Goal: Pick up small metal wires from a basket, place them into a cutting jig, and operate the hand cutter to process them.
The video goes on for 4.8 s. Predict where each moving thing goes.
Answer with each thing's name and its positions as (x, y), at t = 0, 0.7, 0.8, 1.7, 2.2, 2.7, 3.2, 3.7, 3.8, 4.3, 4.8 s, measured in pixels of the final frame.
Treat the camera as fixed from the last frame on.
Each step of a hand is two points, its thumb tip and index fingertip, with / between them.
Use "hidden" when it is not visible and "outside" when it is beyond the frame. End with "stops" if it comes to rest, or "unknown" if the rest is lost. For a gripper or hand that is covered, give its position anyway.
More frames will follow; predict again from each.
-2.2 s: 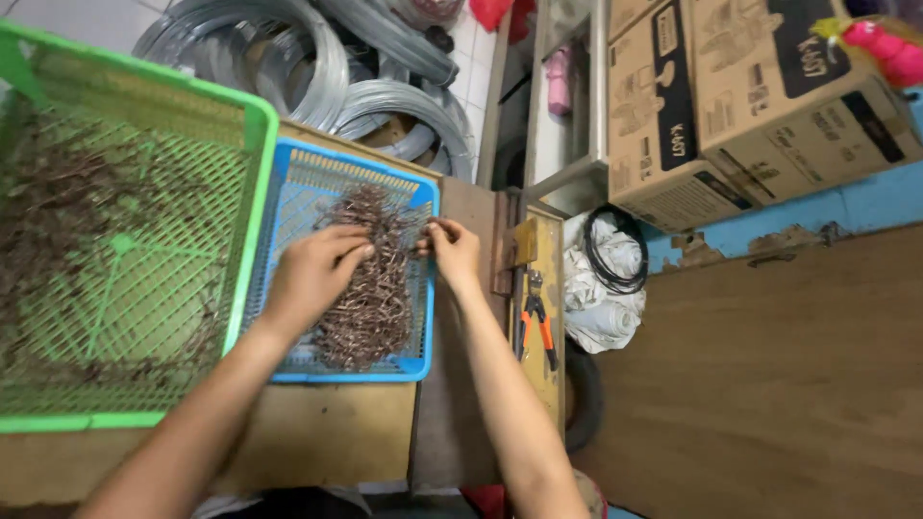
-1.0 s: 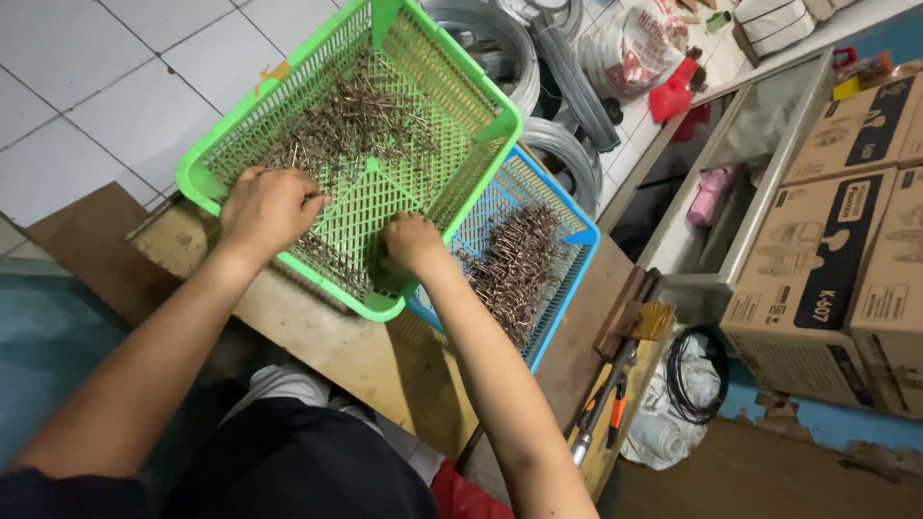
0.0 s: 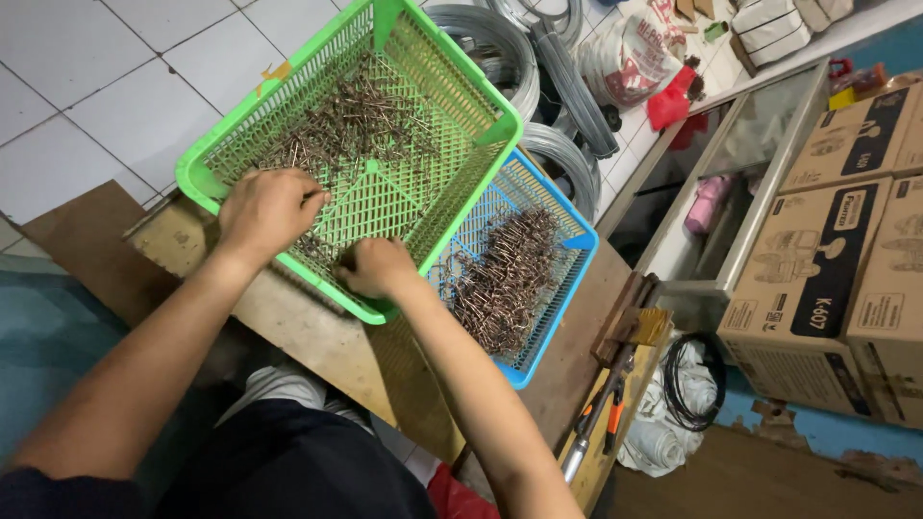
long steel cutter lever: (594, 412) (594, 412) (594, 412) (594, 412) (582, 424) (626, 441) (626, 444) (601, 431) (598, 429) (598, 434) (598, 425)
small copper-colored wire piece: hidden (416, 210) (434, 224) (574, 332) (619, 324) (608, 323) (613, 331) (620, 338) (620, 338) (626, 337) (632, 338)
left hand: (325, 199)/(327, 197) (347, 193)/(353, 179) (399, 213)/(404, 196) (572, 328)/(578, 324) (615, 322)/(616, 321) (603, 316)/(605, 313) (605, 325)/(607, 319) (617, 336)/(621, 333) (616, 336)/(619, 332) (628, 336)/(629, 335) (629, 337)/(633, 331)
right hand: (331, 275)/(358, 270) (424, 210)/(421, 206) (443, 222)/(438, 222) (578, 337)/(572, 333) (583, 431)/(585, 442) (634, 446)/(633, 457) (634, 447)/(633, 455) (602, 440)/(605, 449) (598, 438)/(600, 448) (630, 420)/(574, 426) (618, 412)/(574, 437)

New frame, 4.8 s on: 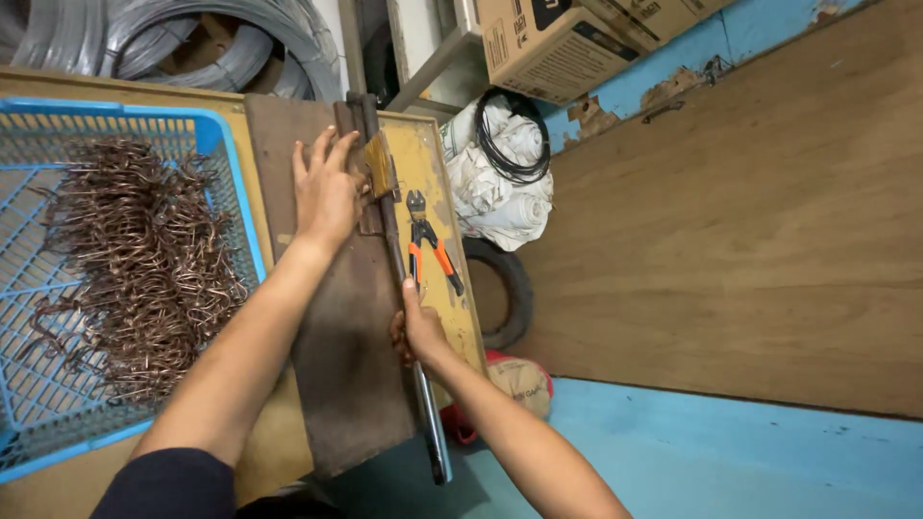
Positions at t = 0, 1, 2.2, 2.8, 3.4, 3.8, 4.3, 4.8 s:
long steel cutter lever: (407, 300) (406, 298) (415, 302) (402, 280) stops
small copper-colored wire piece: (369, 189) (367, 188) (356, 255) (250, 322) (196, 165) hidden hidden hidden
left hand: (365, 191)/(365, 180) (369, 189)/(366, 180) (340, 261)/(340, 256) (237, 328)/(232, 320) (164, 194)/(174, 192) outside outside outside
right hand: (406, 280)/(390, 335) (401, 280)/(386, 337) (407, 296)/(421, 304) (294, 319)/(298, 287) (213, 150)/(218, 146) (105, 177)/(92, 157) outside outside

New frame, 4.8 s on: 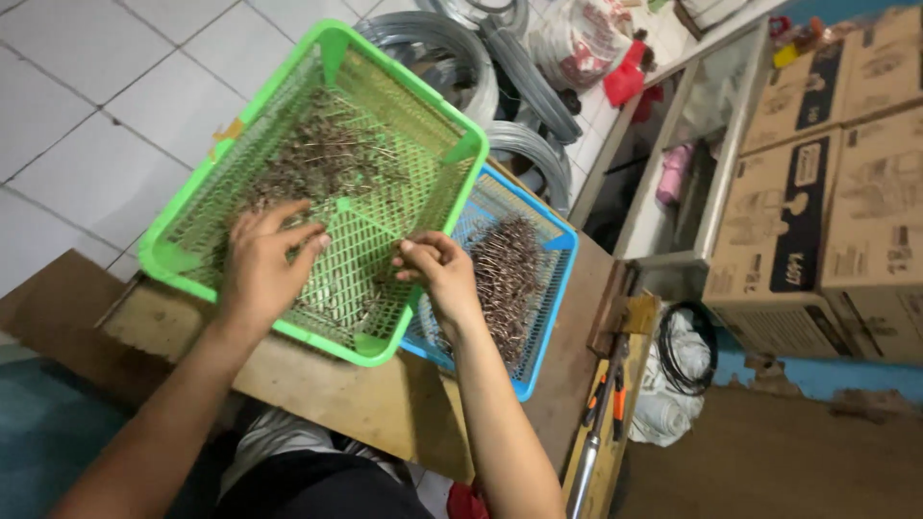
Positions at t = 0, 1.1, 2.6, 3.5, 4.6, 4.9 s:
long steel cutter lever: (601, 405) (601, 405) (642, 433) (629, 434) (608, 426) (607, 424)
small copper-colored wire piece: (399, 249) (575, 346) (591, 319) (602, 330) stops
left hand: (323, 241)/(321, 227) (575, 346)/(578, 345) (584, 310)/(582, 305) (597, 328)/(597, 323) stops
right hand: (405, 244)/(409, 240) (581, 342)/(574, 348) (647, 435)/(652, 445) (630, 436)/(636, 442) (633, 401)/(591, 433) (626, 403)/(597, 437)

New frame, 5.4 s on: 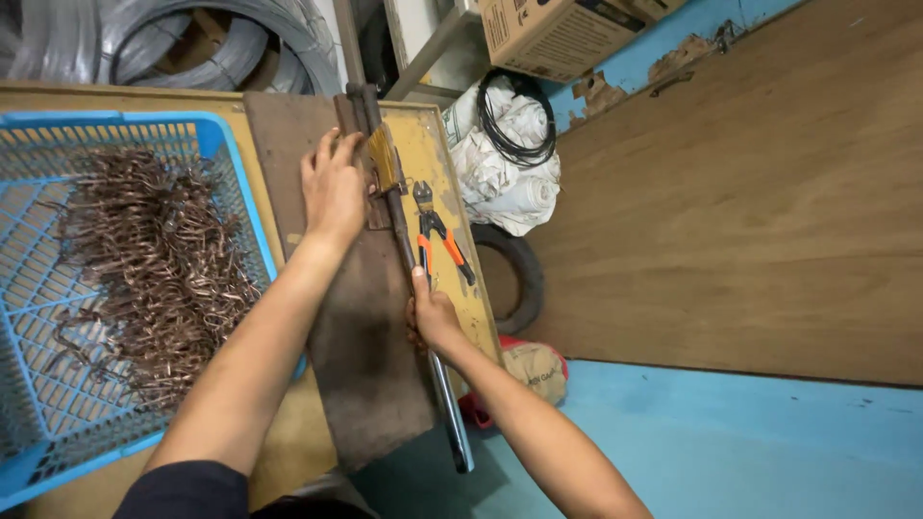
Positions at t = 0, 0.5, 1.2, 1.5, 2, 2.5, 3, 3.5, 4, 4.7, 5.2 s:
long steel cutter lever: (420, 296) (416, 290) (415, 292) (416, 290) (417, 298) (443, 284) (434, 293) (416, 292) (411, 277) stops
small copper-colored wire piece: (375, 189) (372, 189) (370, 188) (371, 190) (370, 193) (374, 196) (365, 217) (307, 260) (213, 216) hidden hidden
left hand: (363, 178)/(363, 177) (370, 177)/(366, 174) (356, 180)/(361, 172) (357, 178)/(348, 159) (368, 185)/(356, 166) (371, 200)/(370, 191) (353, 224)/(350, 216) (293, 271)/(287, 263) (189, 228)/(184, 218) (45, 302)/(76, 287) outside
right hand: (417, 269)/(410, 323) (408, 272)/(403, 315) (408, 271)/(399, 324) (414, 270)/(405, 309) (409, 290)/(421, 296) (433, 273)/(449, 274) (422, 285)/(436, 286) (402, 287)/(429, 269) (224, 204)/(235, 198) (224, 215)/(209, 199) outside

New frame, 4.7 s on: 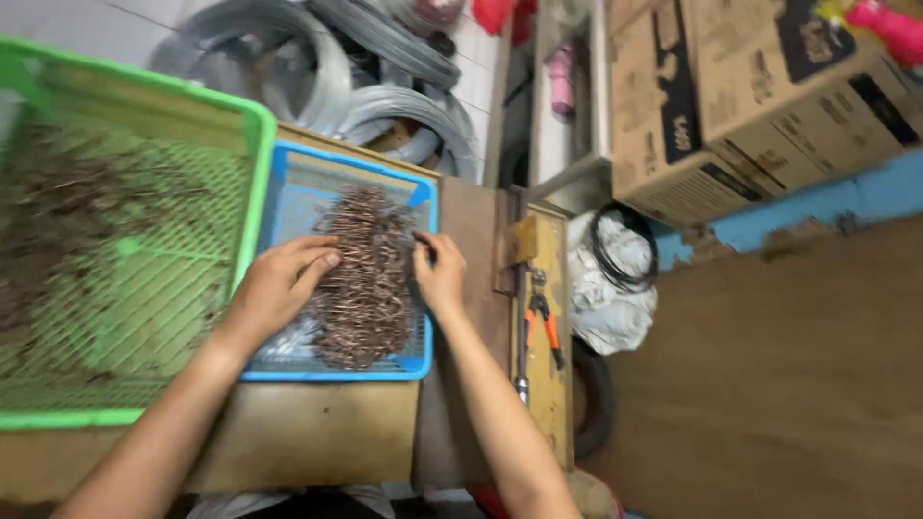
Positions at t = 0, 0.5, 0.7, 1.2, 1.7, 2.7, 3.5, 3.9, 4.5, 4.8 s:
long steel cutter lever: (521, 334) (521, 334) (521, 334) (521, 334) (521, 334) (520, 356) (551, 358) (535, 355) stops
small copper-colored wire piece: hidden hidden hidden (120, 302) (282, 269) (494, 260) (503, 262) (512, 264) stops
left hand: (332, 260)/(343, 258) (82, 294)/(82, 278) (48, 331)/(44, 321) (59, 323)/(53, 314) (228, 302)/(224, 280) (481, 262)/(482, 257) (496, 263)/(492, 261) (505, 265)/(506, 261) stops
right hand: (418, 247)/(414, 234) (216, 271)/(211, 253) (119, 311)/(130, 296) (114, 315)/(125, 305) (289, 273)/(289, 272) (510, 356)/(526, 364) (543, 355)/(557, 365) (528, 359)/(539, 364) stops

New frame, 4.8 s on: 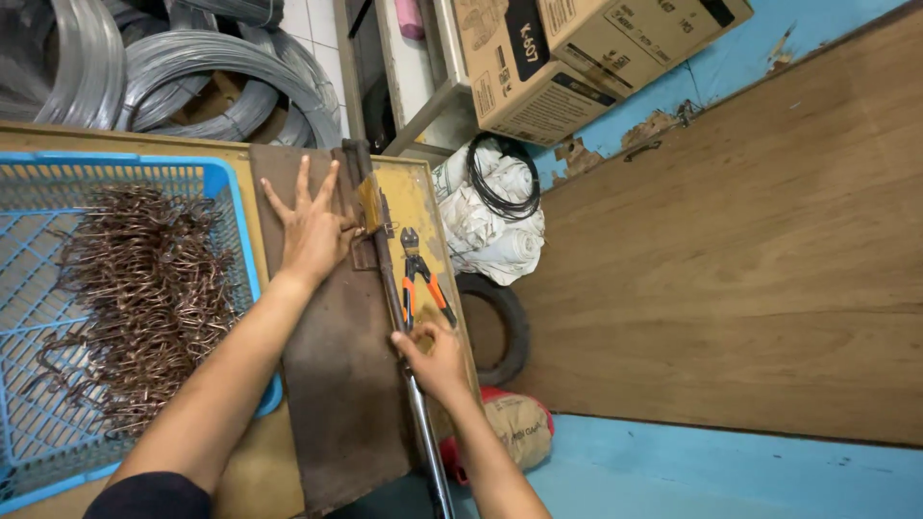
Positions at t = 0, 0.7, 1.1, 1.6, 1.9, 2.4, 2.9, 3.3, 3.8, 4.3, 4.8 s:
long steel cutter lever: (399, 330) (408, 330) (401, 325) (398, 319) (397, 319) (398, 327) (399, 337) (409, 341) (436, 320) (425, 331) (394, 340)
small copper-colored wire piece: (363, 231) (367, 230) (364, 230) (363, 229) (361, 229) (363, 231) (363, 232) (361, 237) (368, 241) (365, 269) (299, 331)
left hand: (355, 233)/(356, 225) (356, 229)/(363, 227) (351, 219)/(357, 215) (351, 214)/(349, 192) (349, 220)/(352, 214) (350, 219)/(349, 212) (357, 222)/(347, 214) (358, 240)/(357, 231) (360, 244)/(357, 241) (353, 272)/(350, 268) (282, 340)/(281, 333)
right hand: (392, 336)/(409, 342) (405, 312)/(397, 368) (396, 320)/(383, 373) (400, 315)/(391, 368) (395, 317)/(382, 374) (399, 320)/(386, 369) (391, 342)/(406, 347) (401, 339)/(416, 345) (424, 317)/(437, 321) (415, 327)/(428, 330) (388, 341)/(407, 347)

